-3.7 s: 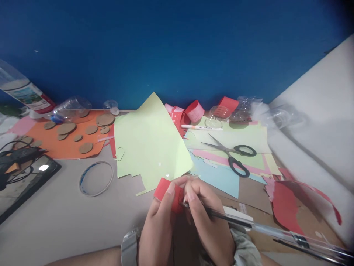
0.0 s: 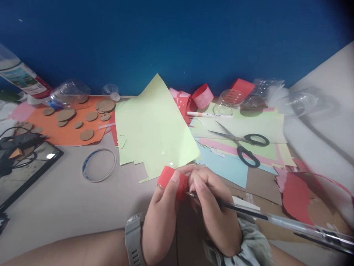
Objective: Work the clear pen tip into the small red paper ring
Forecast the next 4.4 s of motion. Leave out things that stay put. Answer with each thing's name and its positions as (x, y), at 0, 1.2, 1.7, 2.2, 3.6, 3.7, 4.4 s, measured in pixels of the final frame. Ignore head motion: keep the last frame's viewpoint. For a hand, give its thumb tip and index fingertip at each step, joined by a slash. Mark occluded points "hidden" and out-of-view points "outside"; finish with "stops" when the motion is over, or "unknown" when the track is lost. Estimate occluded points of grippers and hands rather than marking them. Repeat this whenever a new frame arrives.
clear pen with black grip: (267, 217) (264, 218) (261, 219) (260, 219) (257, 232) (257, 230) hidden
right hand: (194, 173)/(196, 199) (191, 176)/(197, 201) (191, 176)/(199, 205) (189, 177)/(199, 205) (183, 182)/(199, 210) (184, 182)/(198, 210) unknown

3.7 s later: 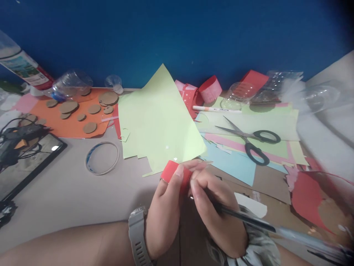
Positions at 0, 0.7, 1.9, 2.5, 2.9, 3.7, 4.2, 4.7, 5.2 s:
clear pen with black grip: (269, 229) hidden (284, 227) (284, 201) (285, 207) (288, 217) (270, 217) (269, 218) (271, 220)
left hand: (183, 161)/(203, 163) (189, 165)/(200, 170) (186, 160)/(202, 162) unknown

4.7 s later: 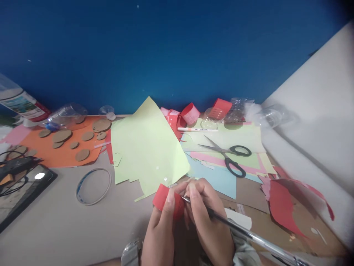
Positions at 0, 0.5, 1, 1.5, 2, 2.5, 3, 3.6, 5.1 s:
left hand: (178, 189)/(182, 182) (175, 190)/(182, 185) (171, 188)/(182, 186) (172, 187)/(182, 187) (172, 185)/(186, 184) stops
right hand: (190, 182)/(178, 198) (188, 181)/(181, 201) (186, 181)/(181, 203) (189, 181)/(180, 201) (187, 180)/(183, 204) (186, 182)/(189, 205) (186, 184)/(186, 207) (187, 185)/(187, 208) (186, 186)/(188, 211)

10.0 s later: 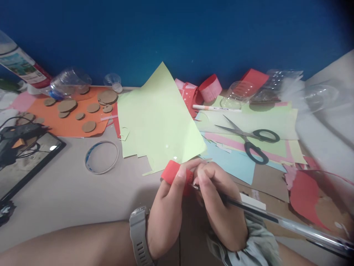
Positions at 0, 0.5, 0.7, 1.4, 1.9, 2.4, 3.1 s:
clear pen with black grip: (271, 218) (271, 217) (270, 218) (269, 217) (271, 218) (273, 221) (274, 225)
left hand: (184, 162)/(201, 163) (184, 161)/(201, 164) (183, 160)/(202, 161) (183, 161)/(202, 161) (183, 161)/(202, 162) (183, 161)/(198, 170) (183, 161)/(200, 168)
right hand: (198, 166)/(201, 194) (195, 167)/(201, 195) (196, 169)/(203, 197) (197, 168)/(202, 196) (196, 168)/(203, 196) stops

